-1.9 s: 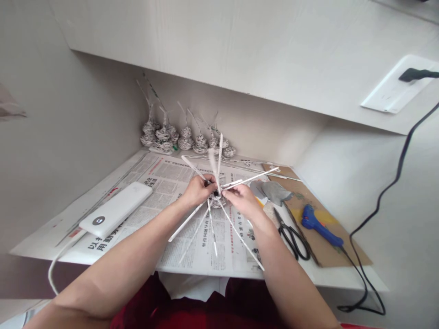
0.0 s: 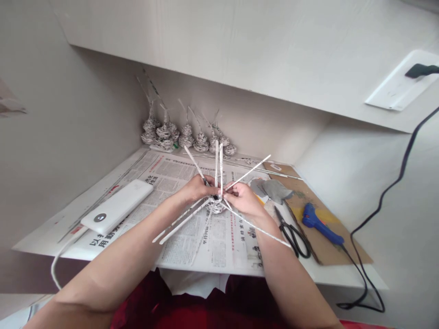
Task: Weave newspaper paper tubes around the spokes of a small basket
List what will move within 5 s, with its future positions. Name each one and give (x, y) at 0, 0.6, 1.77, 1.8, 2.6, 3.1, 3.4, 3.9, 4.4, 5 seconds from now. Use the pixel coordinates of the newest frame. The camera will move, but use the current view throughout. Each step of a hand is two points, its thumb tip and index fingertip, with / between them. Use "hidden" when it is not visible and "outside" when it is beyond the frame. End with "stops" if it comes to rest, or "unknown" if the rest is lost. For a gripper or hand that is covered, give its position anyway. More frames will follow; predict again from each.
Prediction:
left hand: (223, 192)/(220, 190) (221, 187)/(220, 187) (223, 184)/(221, 183) (223, 184)/(221, 183) (224, 185)/(222, 184) (224, 188)/(223, 187) (223, 189)/(222, 188) (222, 182)/(218, 184) (224, 188)/(220, 187) (222, 185)/(218, 183)
right hand: (223, 195)/(222, 190) (224, 188)/(225, 185) (223, 186)/(224, 191) (223, 186)/(225, 191) (224, 184)/(226, 190) (224, 189)/(224, 189) (222, 190)/(223, 191) (220, 191)/(223, 190) (222, 190)/(223, 186) (221, 186)/(224, 184)

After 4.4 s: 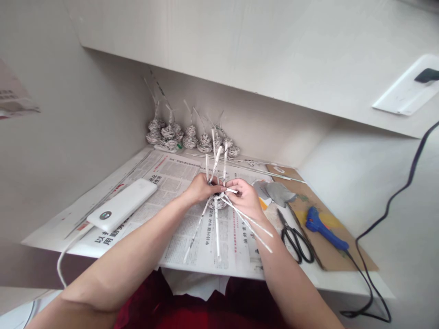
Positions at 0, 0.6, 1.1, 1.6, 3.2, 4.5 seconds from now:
small woven newspaper basket with spokes: (217, 199) (221, 199) (223, 195) (222, 193) (211, 190) (212, 192)
left hand: (228, 189)/(223, 188) (226, 186)/(222, 184) (224, 183)/(223, 183) (222, 182)/(220, 182) (210, 177)/(210, 177) (210, 180)/(208, 182)
right hand: (225, 191)/(226, 187) (225, 187)/(228, 185) (230, 186)/(228, 186) (230, 185)/(230, 185) (244, 188)/(241, 199) (228, 159)/(225, 159)

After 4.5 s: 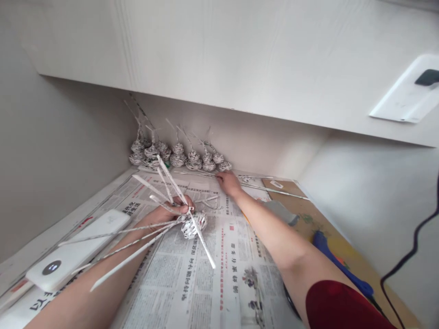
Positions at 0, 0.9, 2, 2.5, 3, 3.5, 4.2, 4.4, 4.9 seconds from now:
small woven newspaper basket with spokes: (193, 224) (192, 225) hidden (191, 234) (188, 232) (190, 229) (199, 233) (203, 238) (205, 240)
long rolled newspaper tube: (250, 185) (241, 184) (278, 172) (254, 217) (253, 218) (259, 224) (267, 225) (267, 225) (272, 229)
right hand: (218, 177)/(215, 177) (220, 183)/(216, 182) (277, 174)/(257, 166) (228, 218)/(222, 214) (207, 214)/(199, 211) (213, 217)/(205, 214) (220, 212)/(216, 211) (221, 210)/(217, 209) (221, 209)/(216, 208)

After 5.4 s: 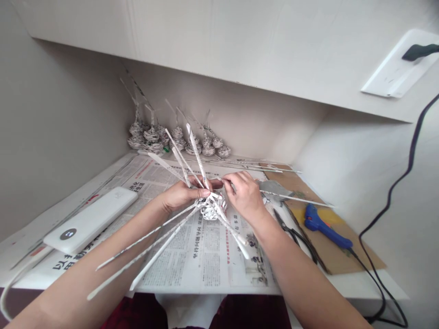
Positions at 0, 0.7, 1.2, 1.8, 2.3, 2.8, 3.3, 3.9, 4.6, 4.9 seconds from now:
small woven newspaper basket with spokes: (212, 207) (207, 204) (205, 204) (200, 195) (199, 195) (197, 200) (211, 206) (208, 205) (205, 200) (204, 199)
long rolled newspaper tube: (272, 194) (270, 194) (269, 194) (280, 192) (290, 195) (289, 199) (273, 200) (266, 196) (262, 193) (261, 191)
left hand: (211, 194)/(212, 193) (210, 189)/(208, 188) (208, 190)/(208, 188) (204, 182)/(200, 182) (205, 183)/(202, 182) (204, 186)/(206, 183) (209, 190)/(209, 189) (206, 190)/(207, 186) (205, 184)/(204, 182) (204, 182)/(200, 184)
right hand: (224, 181)/(222, 182) (224, 188)/(215, 188) (225, 185)/(217, 185) (226, 185)/(220, 187) (224, 188)/(218, 190) (226, 183)/(221, 184) (216, 175)/(214, 176) (206, 171)/(206, 174) (202, 161)/(201, 170) (205, 170)/(203, 171)

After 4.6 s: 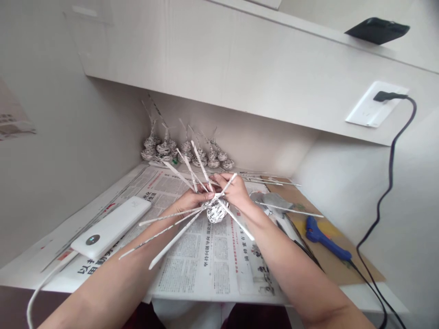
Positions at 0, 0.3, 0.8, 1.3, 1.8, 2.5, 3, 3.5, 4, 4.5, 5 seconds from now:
small woven newspaper basket with spokes: (216, 210) (215, 210) (215, 211) (210, 207) (209, 199) (211, 204) (214, 211) stops
long rolled newspaper tube: (269, 205) (267, 203) (268, 203) (270, 203) (279, 211) stops
blue hot glue gun: (322, 239) (322, 239) (322, 239) (322, 239) (322, 239) (324, 237) (261, 217) (260, 215) (259, 215) (252, 217) (250, 218)
left hand: (217, 196)/(216, 194) (217, 194)/(213, 196) (215, 196)/(214, 195) (211, 192)/(212, 190) (206, 188)/(205, 186) (210, 193)/(209, 192) (215, 199)/(214, 198) stops
right hand: (214, 175)/(212, 182) (216, 183)/(214, 184) (214, 181)/(211, 183) (215, 179)/(214, 180) (271, 213)/(267, 212) (326, 245)/(321, 235) (260, 228)/(256, 235) (259, 229)/(257, 237) (257, 230)/(258, 239) (255, 229)/(249, 231) (252, 230)/(247, 230)

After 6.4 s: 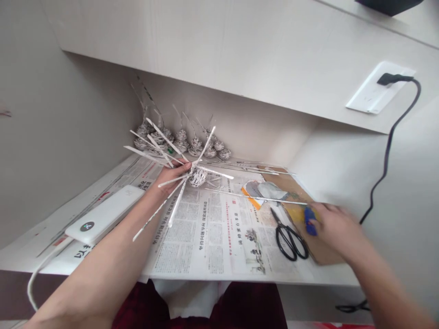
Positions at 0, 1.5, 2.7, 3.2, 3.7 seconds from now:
small woven newspaper basket with spokes: (198, 176) (211, 193) (212, 191) (211, 191) (204, 187)
long rolled newspaper tube: (258, 197) (268, 192) (266, 194) (267, 195) (261, 183)
left hand: (193, 166)/(189, 164) (208, 184)/(208, 183) (208, 182)/(207, 182) (208, 182)/(207, 181) (204, 177)/(201, 177)
right hand: (310, 218)/(305, 206) (223, 176)/(220, 176) stops

